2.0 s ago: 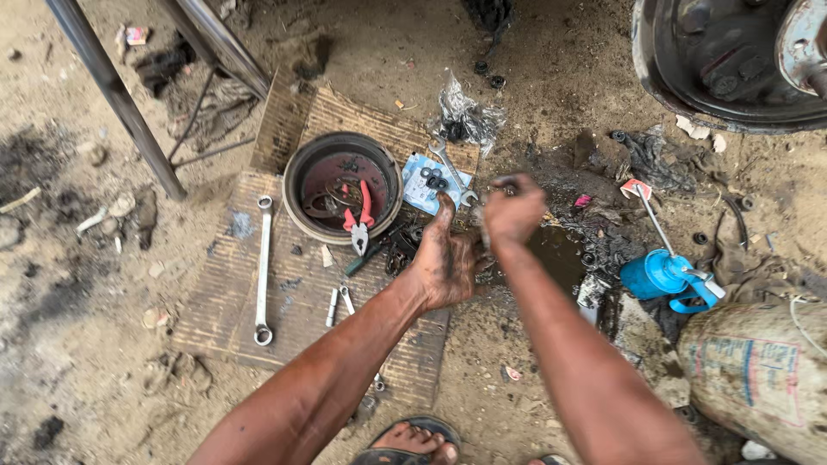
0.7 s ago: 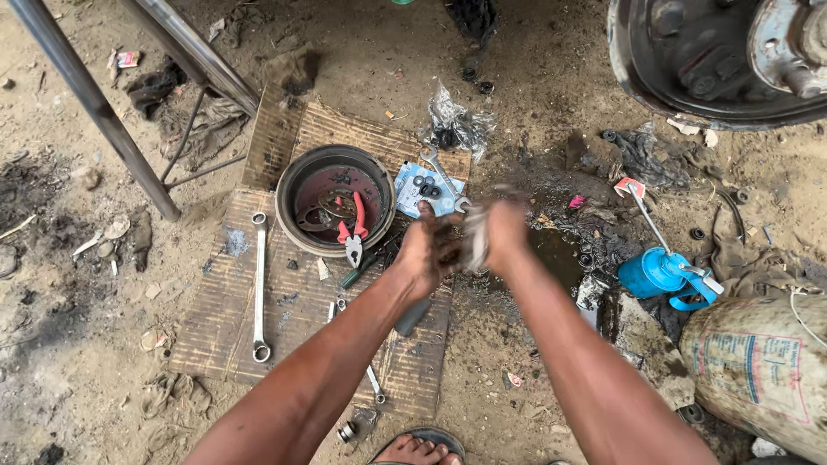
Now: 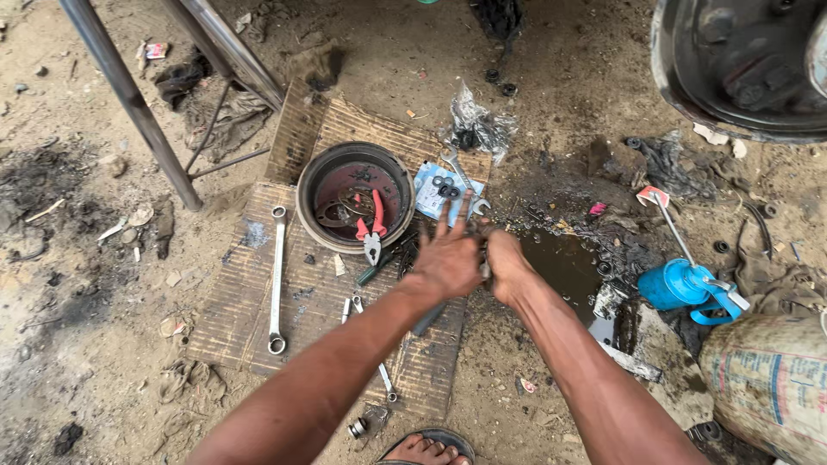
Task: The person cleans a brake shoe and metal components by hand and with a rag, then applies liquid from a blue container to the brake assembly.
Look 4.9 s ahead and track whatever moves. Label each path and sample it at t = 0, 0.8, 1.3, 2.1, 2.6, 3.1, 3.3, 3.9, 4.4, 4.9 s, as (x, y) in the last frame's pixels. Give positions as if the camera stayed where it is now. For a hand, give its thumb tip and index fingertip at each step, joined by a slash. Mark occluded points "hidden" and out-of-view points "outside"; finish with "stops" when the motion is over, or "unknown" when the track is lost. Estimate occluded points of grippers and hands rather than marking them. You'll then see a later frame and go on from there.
dirty grey-white rag: (485, 252) (483, 237) (458, 235) (455, 249) (460, 236) (506, 253) (512, 248) (472, 262) (479, 206) (418, 204)
flat silver metal bar: (629, 362) (629, 362) (629, 362) (611, 349) (567, 236) (524, 206) (534, 202) (534, 208) (513, 208) (520, 206)
left hand: (479, 263)/(484, 226) (484, 228)/(492, 221) (444, 206)/(467, 212) (444, 207)/(466, 221) (438, 203)/(464, 209) (518, 243)/(505, 216) (522, 238)/(497, 225) (473, 231)/(479, 231) (481, 198)/(482, 197) (413, 176)/(393, 171)
right hand: (486, 230)/(463, 239) (486, 209)/(467, 213) (461, 206)/(458, 195) (595, 335)/(592, 327) (567, 229)/(574, 223) (533, 222)/(526, 220) (541, 216)/(539, 216) (569, 196)/(560, 195) (525, 221)/(522, 214) (537, 246)/(539, 233)

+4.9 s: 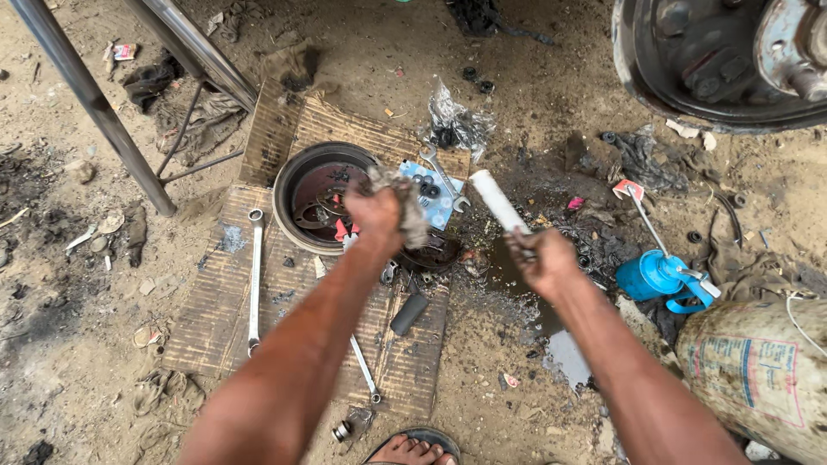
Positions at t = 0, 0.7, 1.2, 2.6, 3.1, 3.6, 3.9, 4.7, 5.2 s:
dirty grey-white rag: (402, 207) (501, 209) (470, 231) (473, 261) (450, 237) (443, 221) (444, 228) (445, 189) (470, 195)
flat silver metal bar: (501, 207) (453, 193) (448, 208) (373, 355) stops
curved dark brake shoe: (435, 256) (435, 256) hidden (444, 233) (430, 225) (426, 218) (430, 216) (440, 241) (458, 241)
left hand: (396, 180)/(376, 174) (417, 177)/(440, 175) (445, 182)/(459, 197) (415, 217)/(407, 225) (426, 198)/(459, 203) (422, 200)/(453, 211) (433, 216)/(456, 217) (449, 219)/(451, 236) (450, 244)/(449, 243)
right hand: (521, 246)/(522, 233) (520, 220)/(516, 209) (460, 217)/(461, 177) (453, 221)/(452, 233) (441, 234)/(450, 209) (440, 175)/(458, 169) (442, 211)/(454, 199) (442, 195)/(448, 191) (462, 194)/(453, 201)

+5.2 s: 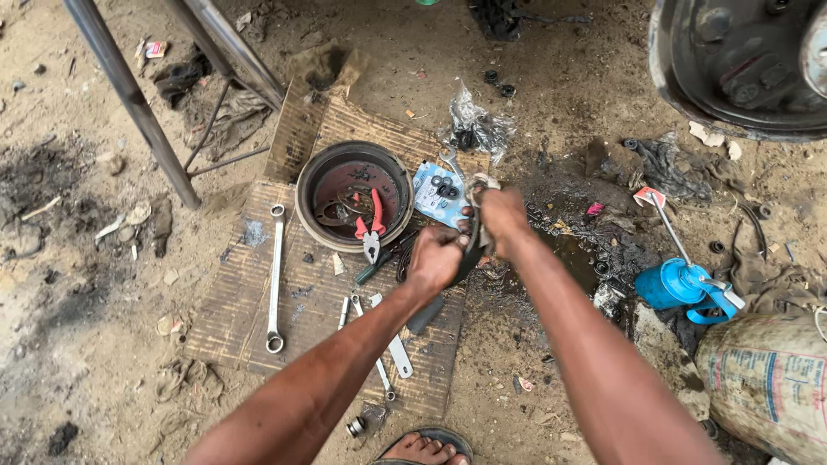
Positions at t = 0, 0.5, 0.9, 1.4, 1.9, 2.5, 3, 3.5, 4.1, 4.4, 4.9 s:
dirty grey-white rag: (483, 194) (481, 229) (480, 233) (486, 245) (483, 231) (478, 202) (470, 186) (479, 176) (487, 184) (519, 187) (555, 211)
curved dark brake shoe: (470, 240) (464, 221) (465, 224) (478, 221) (469, 217) (470, 232) (460, 236) (463, 224) (467, 188) (473, 193) (511, 200)
left hand: (462, 243)/(461, 242) (455, 226)/(447, 221) (448, 244)/(450, 237) (459, 243)/(460, 233) (449, 236)/(454, 226) (460, 246)/(461, 246) (451, 224)/(452, 232) (460, 225)/(458, 227) (471, 174)/(478, 187) (489, 178)/(498, 182) (496, 190)/(509, 189)
right hand: (476, 194)/(466, 200) (494, 187)/(475, 206) (480, 199)/(468, 197) (497, 205)/(479, 200) (488, 202)/(484, 199) (480, 204)/(483, 193) (465, 184)/(472, 178) (473, 175)/(481, 169) (490, 198)/(488, 180) (521, 183)/(517, 176) (577, 194)/(547, 217)

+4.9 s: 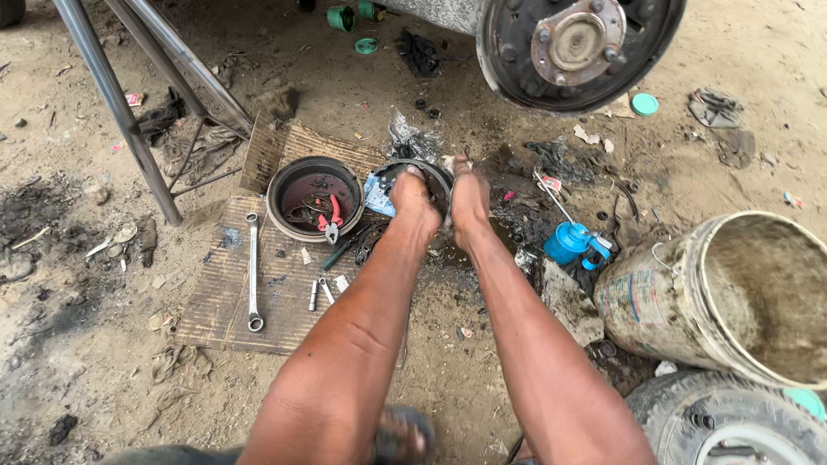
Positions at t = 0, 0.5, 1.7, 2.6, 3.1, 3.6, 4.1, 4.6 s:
dirty grey-white rag: (452, 174) (442, 201) (431, 185) (431, 199) (445, 242) (437, 232) (431, 224) (473, 191)
curved dark brake shoe: (424, 173) (410, 186) (406, 196) (422, 225) (448, 195) (467, 196) (448, 200) (457, 215)
left hand: (415, 169)/(423, 167) (380, 190)/(393, 181) (378, 187)/(403, 181) (396, 171)/(434, 184) (431, 191)/(451, 199) (441, 228)/(452, 221) (417, 207)/(429, 209) (382, 183)/(386, 196)
right hand: (463, 159)/(450, 182) (456, 176)/(451, 185) (432, 190)/(430, 173) (418, 199)/(421, 208) (468, 177)/(445, 174) (487, 182)/(465, 177) (471, 188)/(442, 193) (473, 182)/(463, 200)

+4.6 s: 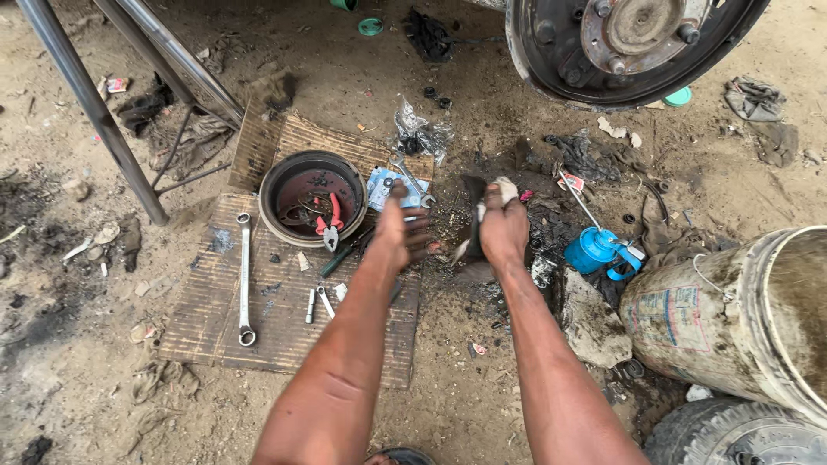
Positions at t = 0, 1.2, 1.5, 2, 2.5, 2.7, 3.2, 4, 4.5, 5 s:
dirty grey-white rag: (494, 200) (441, 212) (424, 245) (423, 224) (459, 245) (471, 227) (427, 237) (449, 196) (437, 204) (426, 216)
curved dark brake shoe: (476, 226) (424, 197) (403, 208) (403, 195) (395, 208) (399, 194) (408, 201) (434, 230) (426, 234) (419, 229)
left hand: (394, 189)/(397, 201) (398, 182)/(413, 177) (382, 173)/(412, 186) (378, 174)/(410, 181) (349, 170)/(384, 176) (347, 153)/(387, 170) (370, 185)/(399, 189) (420, 182)/(437, 220) (412, 183)/(431, 212) (396, 170)/(430, 189)
right hand: (494, 190)/(482, 209) (437, 217)/(437, 205) (451, 254)/(426, 243) (433, 234)/(421, 219) (471, 246)/(455, 233) (481, 217)/(471, 202) (426, 238)/(424, 228) (459, 200)/(455, 192) (434, 206)/(436, 198) (424, 200)/(419, 203)

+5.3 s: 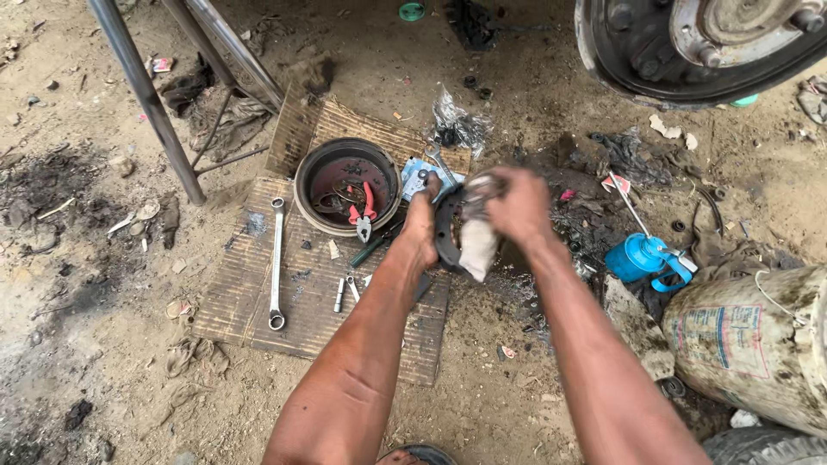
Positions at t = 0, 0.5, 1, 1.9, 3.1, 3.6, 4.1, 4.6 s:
dirty grey-white rag: (478, 232) (478, 201) (482, 197) (470, 198) (487, 192) (469, 230) (484, 198) (482, 270)
curved dark brake shoe: (446, 229) (450, 240) (458, 238) (453, 224) (468, 227) (447, 214) (465, 207) (440, 187)
left hand: (427, 177)/(461, 196) (455, 179)/(475, 208) (443, 171)/(472, 200) (457, 210)/(457, 206) (465, 204)/(470, 202) (439, 195)/(453, 212) (456, 184)/(455, 188) (430, 176)/(435, 174)
right hand: (493, 201)/(481, 180) (494, 222)/(470, 204) (491, 211)/(472, 196) (464, 200)/(467, 187) (488, 183)/(487, 167) (461, 221)/(459, 221) (484, 190)/(483, 183) (458, 234)/(458, 235)

